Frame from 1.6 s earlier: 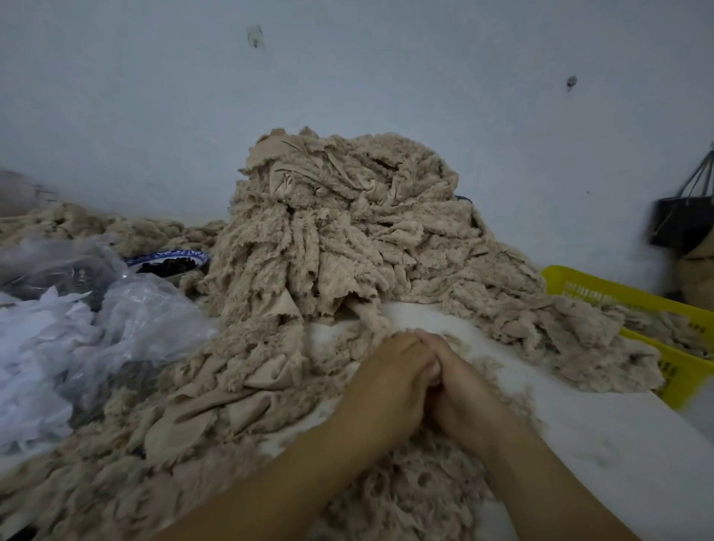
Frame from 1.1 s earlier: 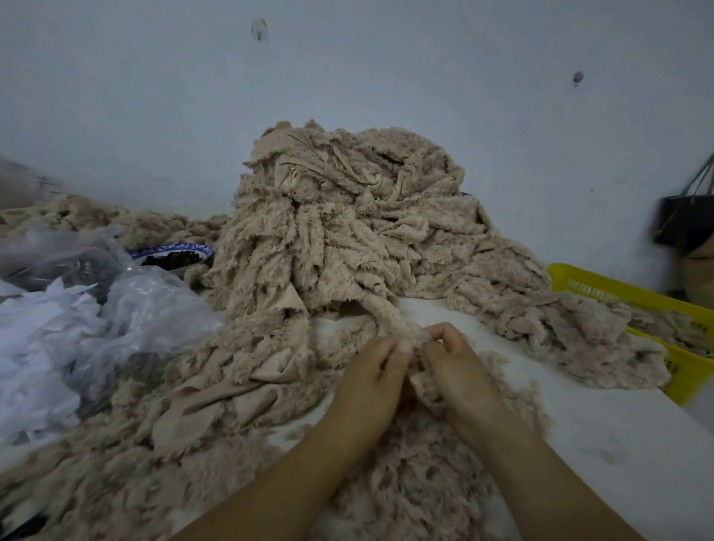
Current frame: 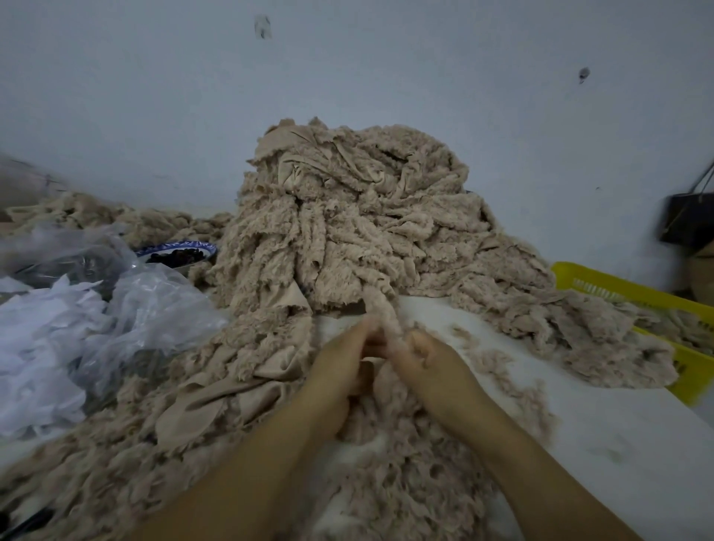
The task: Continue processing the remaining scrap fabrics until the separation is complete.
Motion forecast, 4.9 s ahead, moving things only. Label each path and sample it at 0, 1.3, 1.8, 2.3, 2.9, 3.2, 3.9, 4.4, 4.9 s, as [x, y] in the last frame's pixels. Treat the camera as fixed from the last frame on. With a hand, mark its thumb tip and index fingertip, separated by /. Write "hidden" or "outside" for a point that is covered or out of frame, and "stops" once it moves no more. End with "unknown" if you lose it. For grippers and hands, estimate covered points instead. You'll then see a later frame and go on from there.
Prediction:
beige plush fabric piece: [385, 335] [362, 338] [396, 325] [361, 328] [383, 327] [403, 330] [437, 338] [401, 323] [408, 344]
left hand: [373, 316]/[395, 349] [359, 318]/[376, 329] [408, 327]/[415, 333] [317, 304]/[324, 306] [371, 308]/[390, 312] [399, 332]/[386, 307] [380, 312]/[374, 295] [361, 308]/[374, 307] [388, 315]/[410, 328]
right hand: [384, 337]/[410, 363] [369, 352]/[389, 375] [409, 323]/[412, 343] [436, 331]/[430, 337] [389, 323]/[387, 333] [409, 314]/[400, 316] [465, 301]/[438, 297] [461, 312]/[453, 318] [385, 337]/[378, 337]

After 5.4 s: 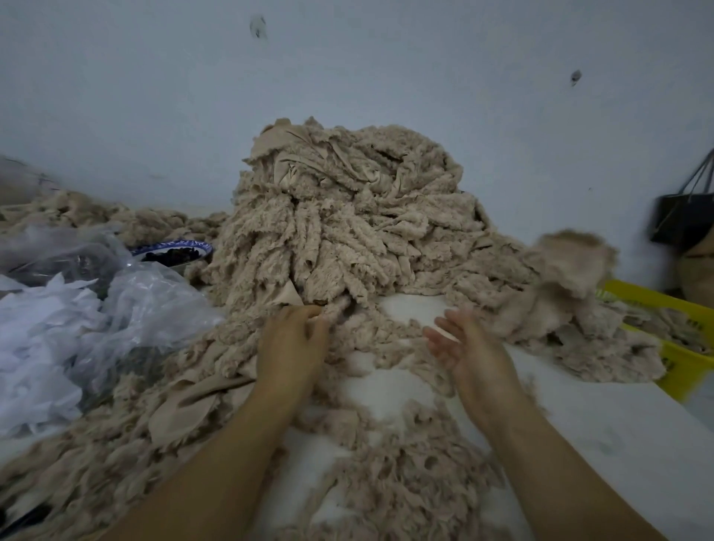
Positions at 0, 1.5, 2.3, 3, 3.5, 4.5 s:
beige plush fabric piece: [558, 284] [548, 309] stops
beige plush fabric piece: hidden [334, 320] [370, 350] [397, 343] [369, 326] [368, 326]
left hand: [321, 313]/[319, 308] [328, 312]/[322, 328] [369, 307]/[395, 315] [403, 322]/[417, 357] [373, 309]/[399, 334] [312, 309]/[334, 321]
right hand: [460, 304]/[436, 318] [401, 340]/[387, 359] [372, 345]/[362, 378] [417, 310]/[386, 340] [362, 355]/[378, 380] [409, 329]/[418, 354]

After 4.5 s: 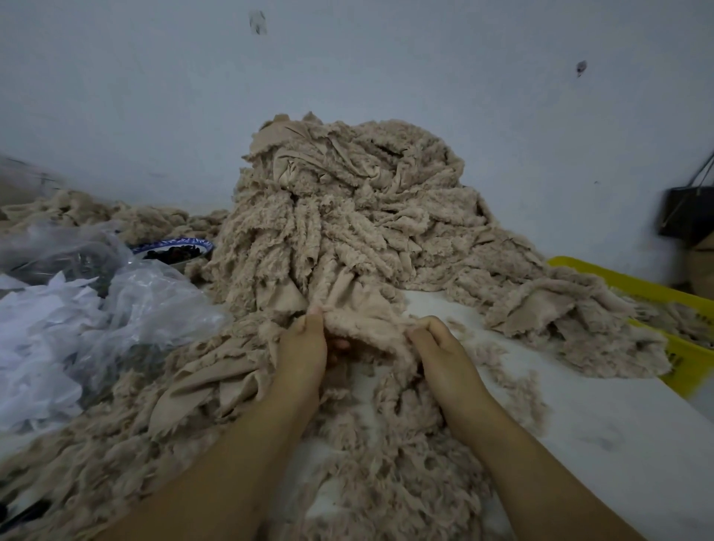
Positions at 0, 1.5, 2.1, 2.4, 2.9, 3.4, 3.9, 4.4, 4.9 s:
beige plush fabric piece: [366, 321] [380, 336] [357, 324] [356, 324] [407, 348] [385, 329] [363, 330] [353, 332] [394, 331]
left hand: [310, 305]/[332, 317] [363, 311]/[382, 318] [339, 316]/[347, 316] [345, 308]/[361, 311] [409, 325]/[420, 350] [370, 317]/[378, 321] [380, 320]/[387, 331] [288, 298]/[294, 303] [396, 321]/[392, 314]
right hand: [407, 325]/[416, 349] [401, 309]/[378, 327] [376, 335]/[394, 367] [368, 359]/[384, 380] [420, 313]/[399, 321] [410, 315]/[421, 328] [361, 336]/[386, 365] [403, 313]/[404, 348] [410, 307]/[397, 302]

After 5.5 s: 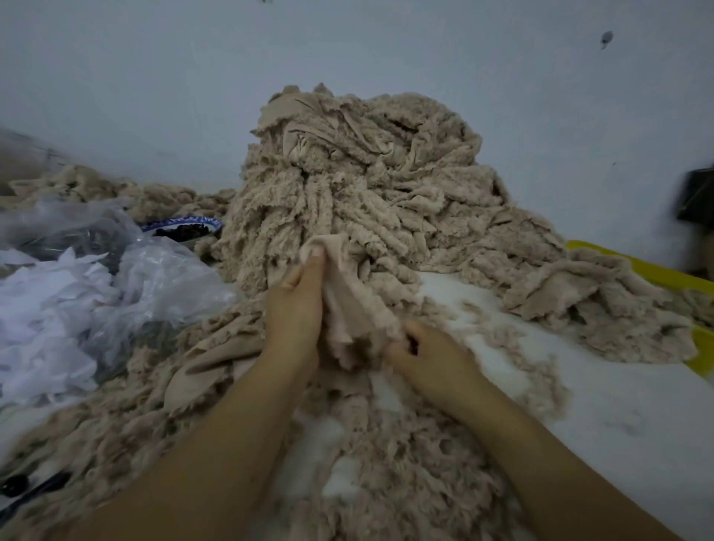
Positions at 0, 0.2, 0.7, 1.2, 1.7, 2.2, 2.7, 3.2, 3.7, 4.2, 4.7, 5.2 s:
beige plush fabric piece: [348, 301] [349, 291] [405, 306] [393, 301] [569, 251] [580, 297] stops
beige plush fabric piece: hidden hidden hidden hidden [361, 330] [376, 295] [435, 326] [386, 330] [389, 341] [401, 334] [399, 316] [411, 302]
left hand: [319, 245]/[340, 270] [278, 246]/[294, 250] [416, 306]/[411, 313] [381, 280]/[394, 297] [363, 286]/[355, 301] [423, 327]/[418, 340] [393, 292]/[385, 353] [368, 295]/[389, 297] [386, 278]/[403, 297] [370, 278]/[399, 293] [295, 280]/[342, 275] [263, 271]/[276, 277]
right hand: [378, 337]/[375, 347] [436, 306]/[431, 310] [434, 273]/[431, 308] [387, 313]/[395, 320] [535, 266]/[489, 277] [410, 301]/[392, 326] [471, 269]/[432, 294] [374, 321]/[406, 349] [402, 296]/[370, 318] [426, 297]/[422, 317] [450, 292]/[438, 296] [475, 298]/[456, 294]

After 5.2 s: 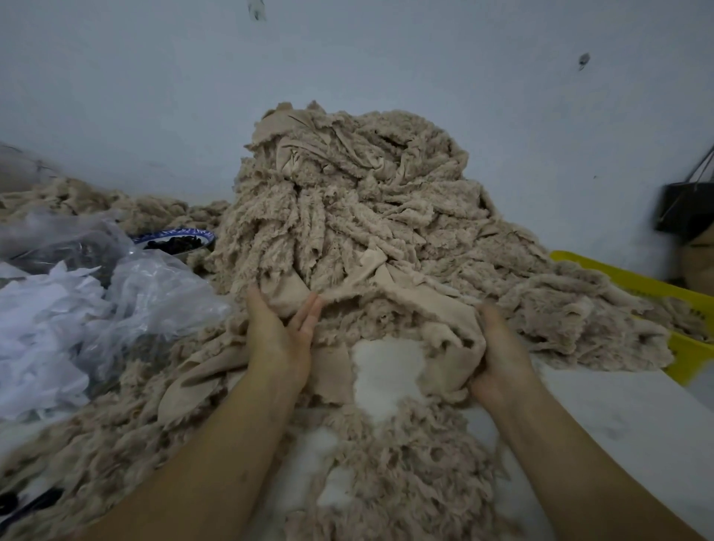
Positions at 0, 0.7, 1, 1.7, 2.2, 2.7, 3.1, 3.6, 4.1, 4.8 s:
beige plush fabric piece: [402, 312] [374, 330] [354, 321] [408, 341] [403, 355] [398, 337] [385, 329] [382, 323] [387, 347] [431, 357]
left hand: [258, 283]/[270, 289] [379, 307]/[393, 316] [337, 280]/[370, 288] [398, 318]/[409, 329] [412, 318]/[419, 320] [380, 342]/[389, 329] [380, 308]/[389, 314] [367, 303]/[388, 306] [400, 309]/[403, 320] [432, 329]/[420, 332]
right hand: [463, 307]/[445, 304] [367, 342]/[383, 361] [384, 338]/[406, 357] [429, 296]/[410, 313] [420, 297]/[393, 318] [423, 296]/[426, 341] [407, 300]/[391, 338] [391, 314]/[392, 316] [403, 301]/[385, 326] [471, 282]/[434, 304]

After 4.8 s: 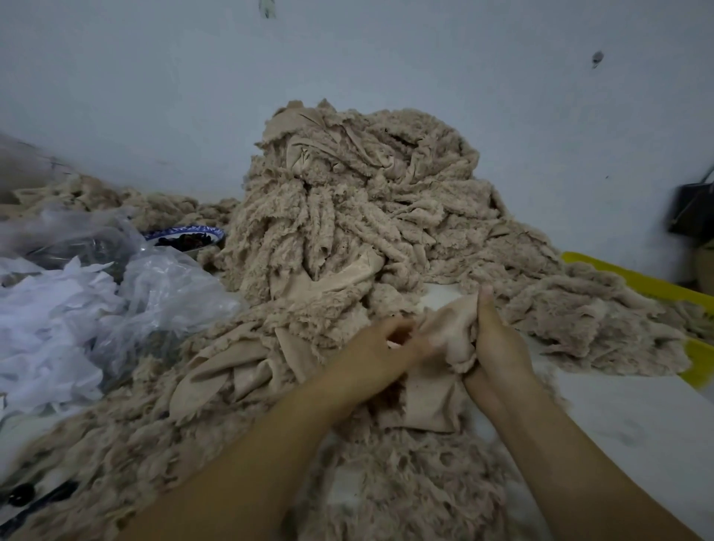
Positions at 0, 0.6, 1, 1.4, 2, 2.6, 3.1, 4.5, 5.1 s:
beige plush fabric piece: [441, 357] [384, 340] [405, 331] [397, 336] [585, 301] stops
beige plush fabric piece: [335, 284] [335, 284] [335, 284] [335, 284] [353, 300] [407, 310] [380, 322] [386, 329] [368, 324]
left hand: [443, 330]/[430, 332] [378, 288]/[399, 300] [410, 310]/[405, 310] [367, 292]/[377, 304] [333, 304]/[331, 312] [411, 308]/[404, 330] [337, 298]/[345, 300] [386, 296]/[397, 308] [313, 282]/[343, 276]
right hand: [483, 282]/[445, 305] [391, 317]/[389, 324] [423, 309]/[404, 323] [406, 330]/[408, 350] [432, 308]/[411, 329] [407, 321]/[399, 330] [429, 315]/[443, 346] [381, 335]/[402, 351] [410, 324]/[419, 351]

